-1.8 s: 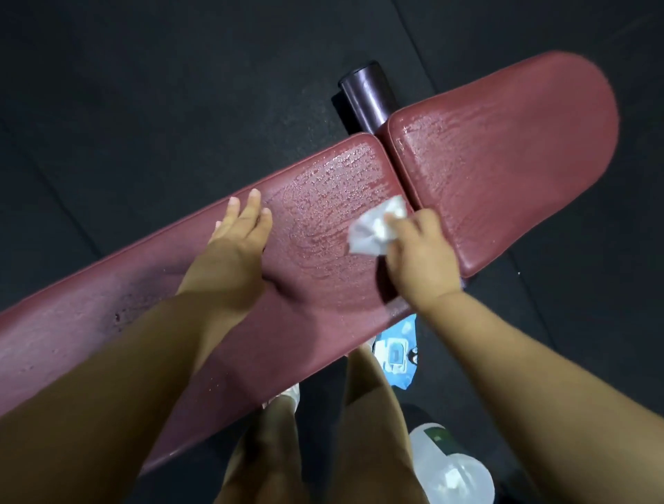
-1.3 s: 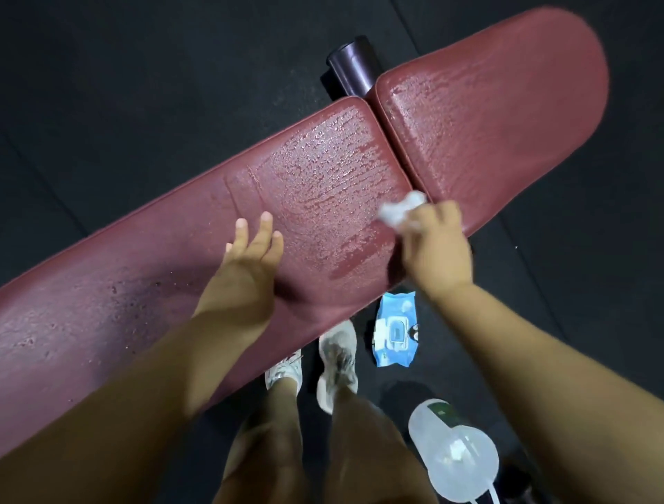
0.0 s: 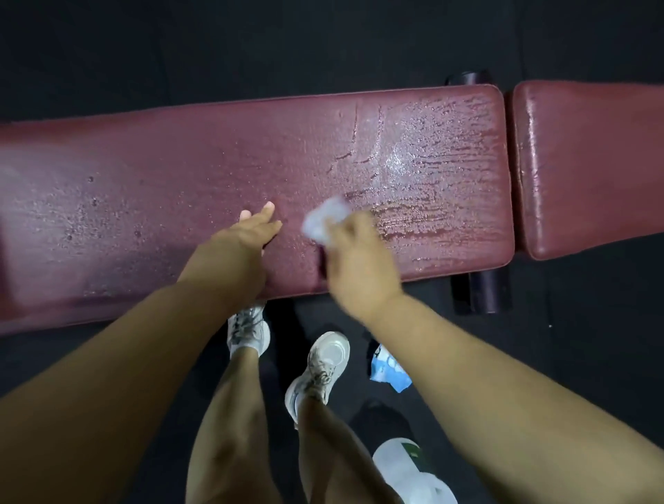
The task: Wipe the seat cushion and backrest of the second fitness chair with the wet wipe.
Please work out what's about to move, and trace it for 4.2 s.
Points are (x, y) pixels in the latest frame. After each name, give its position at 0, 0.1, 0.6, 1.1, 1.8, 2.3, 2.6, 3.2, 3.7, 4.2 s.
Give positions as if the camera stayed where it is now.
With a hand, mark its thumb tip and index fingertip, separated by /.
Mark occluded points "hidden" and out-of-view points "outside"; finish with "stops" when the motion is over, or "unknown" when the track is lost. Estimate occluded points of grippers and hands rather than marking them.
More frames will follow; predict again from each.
white wet wipe: (326, 220) (287, 247) (273, 189) (259, 122) (263, 105) (261, 174) (254, 217) (218, 282) (170, 265) (179, 204)
left hand: (253, 263)/(278, 212) (252, 253)/(274, 207) (187, 187)/(219, 136) (170, 168)/(210, 120) (78, 192)/(98, 140) (101, 238)/(115, 178) (118, 296)/(132, 238) (100, 308)/(142, 239) (15, 289)/(45, 232) outside/(20, 226)
right hand: (335, 248)/(328, 216) (317, 270)/(294, 240) (299, 222)/(282, 184) (274, 142)/(260, 108) (271, 113)/(273, 94) (268, 189)/(258, 172) (243, 239)/(249, 204) (208, 326)/(208, 294) (159, 305)/(160, 270) (162, 219)/(179, 193)

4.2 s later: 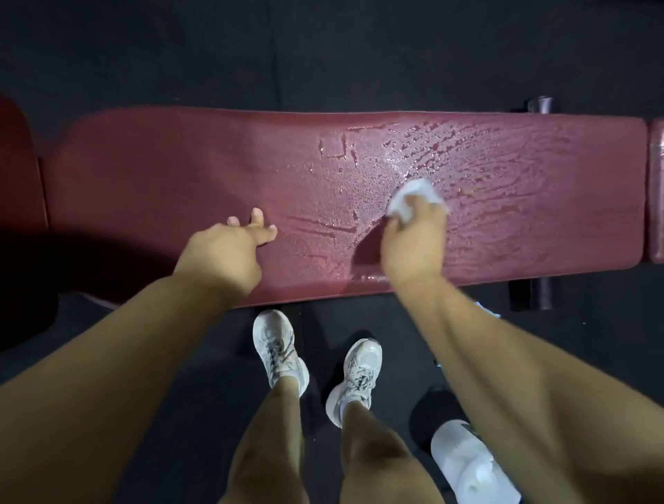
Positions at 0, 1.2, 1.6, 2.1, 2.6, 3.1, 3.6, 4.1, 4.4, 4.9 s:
white wet wipe: (415, 197) (301, 113) (348, 113) (327, 205) (234, 275) (185, 275) (187, 214) (141, 247) (121, 129) (44, 160)
left hand: (238, 244)/(276, 208) (194, 224)/(229, 156) (168, 288)/(175, 224) (154, 323)/(171, 256) (145, 323)/(150, 274) (136, 320)/(147, 279) (127, 306)/(145, 281) (133, 294)/(137, 278) (138, 297)/(123, 287) (129, 302)/(101, 286)
right hand: (400, 210)/(409, 188) (307, 144)/(295, 117) (352, 132)/(350, 107) (350, 225)/(333, 203) (256, 286)/(240, 273) (207, 297)/(186, 288) (206, 221)/(186, 220) (168, 244)/(149, 247) (120, 121)/(138, 134) (75, 160)/(86, 168)

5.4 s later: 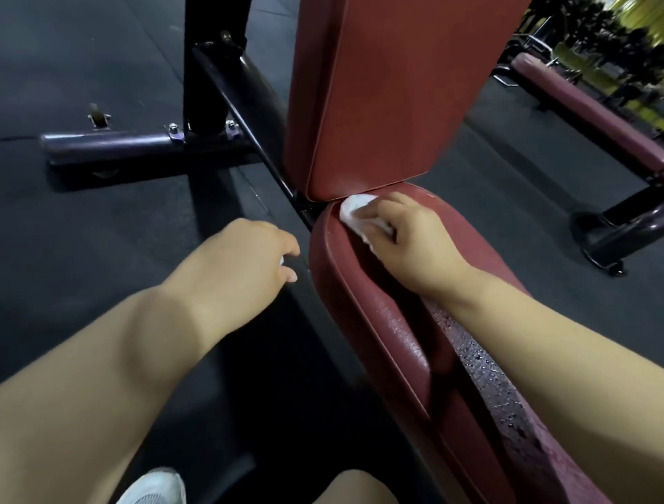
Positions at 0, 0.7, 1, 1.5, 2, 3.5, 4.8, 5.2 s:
white wet wipe: (359, 213) (308, 319) (317, 317) (360, 396) outside outside outside outside
left hand: (300, 266)/(303, 245) (256, 308)/(251, 306) (269, 322)/(267, 318) (297, 358)/(303, 356) (397, 339)/(434, 314) (495, 502)/outside outside outside
right hand: (371, 223)/(358, 213) (335, 335)/(334, 342) (343, 332)/(345, 333) (379, 404)/(391, 399) outside outside outside outside

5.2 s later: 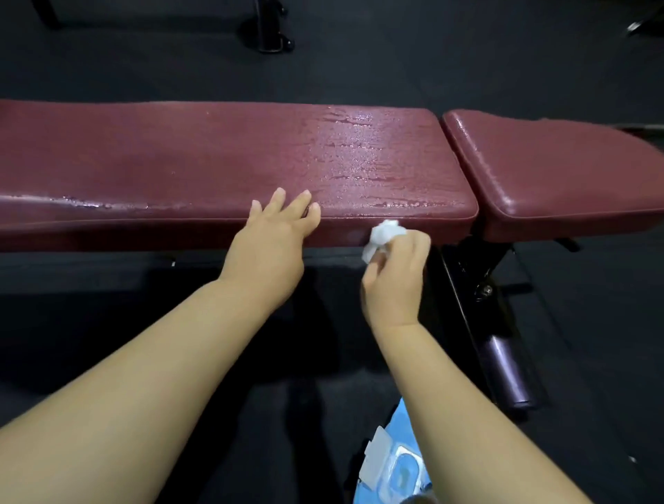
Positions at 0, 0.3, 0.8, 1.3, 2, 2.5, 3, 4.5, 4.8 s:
white wet wipe: (383, 237) (443, 231) (619, 209) (517, 236) (608, 228) (645, 211) outside (459, 112) (456, 113)
left hand: (275, 238)/(320, 188) (285, 235)/(319, 195) (458, 187)/(489, 169) (477, 170)/(512, 165) (532, 149)/(562, 158) (541, 137)/(576, 153) (549, 137)/(592, 141) (433, 96)/(444, 103) (412, 106)/(424, 122)
right hand: (386, 252)/(380, 242) (438, 250)/(438, 246) (608, 230)/(622, 203) (504, 239)/(513, 227) (600, 239)/(615, 218) (633, 219)/(643, 196) outside (475, 109)/(447, 117) (477, 109)/(454, 115)

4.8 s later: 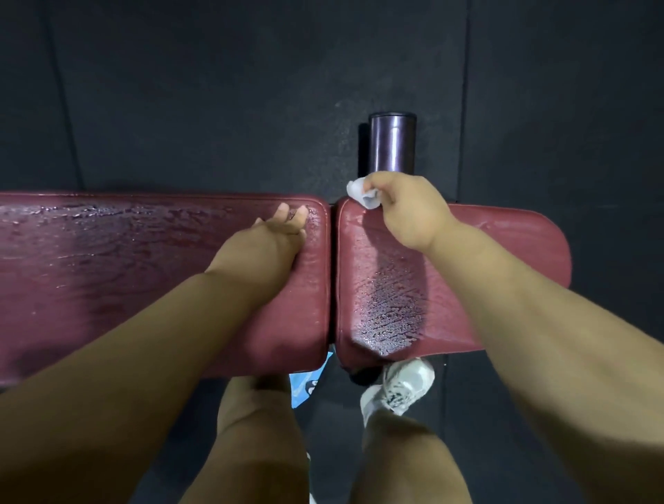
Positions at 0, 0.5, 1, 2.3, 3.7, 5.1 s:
white wet wipe: (363, 193) (385, 209) (377, 197) (167, 183) outside outside
left hand: (279, 238)/(309, 224) (288, 266)/(306, 224) (257, 257)/(300, 212) (53, 262)/(96, 202) outside outside
right hand: (389, 198)/(361, 191) (406, 216)/(383, 206) (400, 214)/(382, 188) (171, 184)/(161, 179) outside outside

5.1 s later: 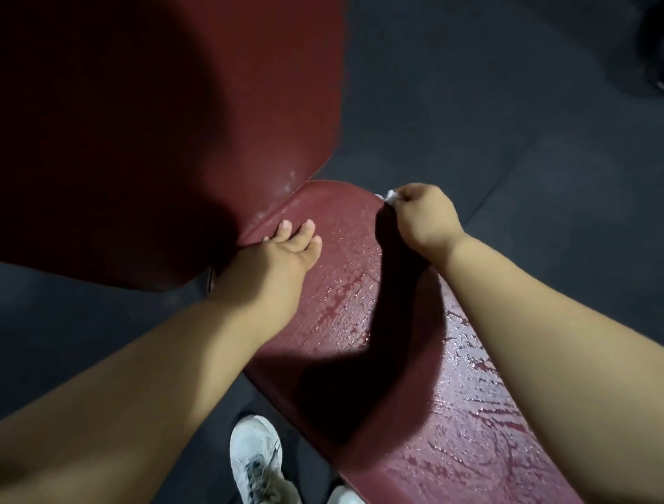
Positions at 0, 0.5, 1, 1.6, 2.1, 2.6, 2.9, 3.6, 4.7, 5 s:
white wet wipe: (389, 197) (336, 173) (350, 82) hidden outside outside outside outside outside hidden
left hand: (273, 270)/(325, 219) (270, 278)/(322, 222) (194, 235)/(231, 198) outside unknown
right hand: (390, 192)/(389, 207) (339, 161)/(338, 169) (383, 62)/(360, 60) unknown

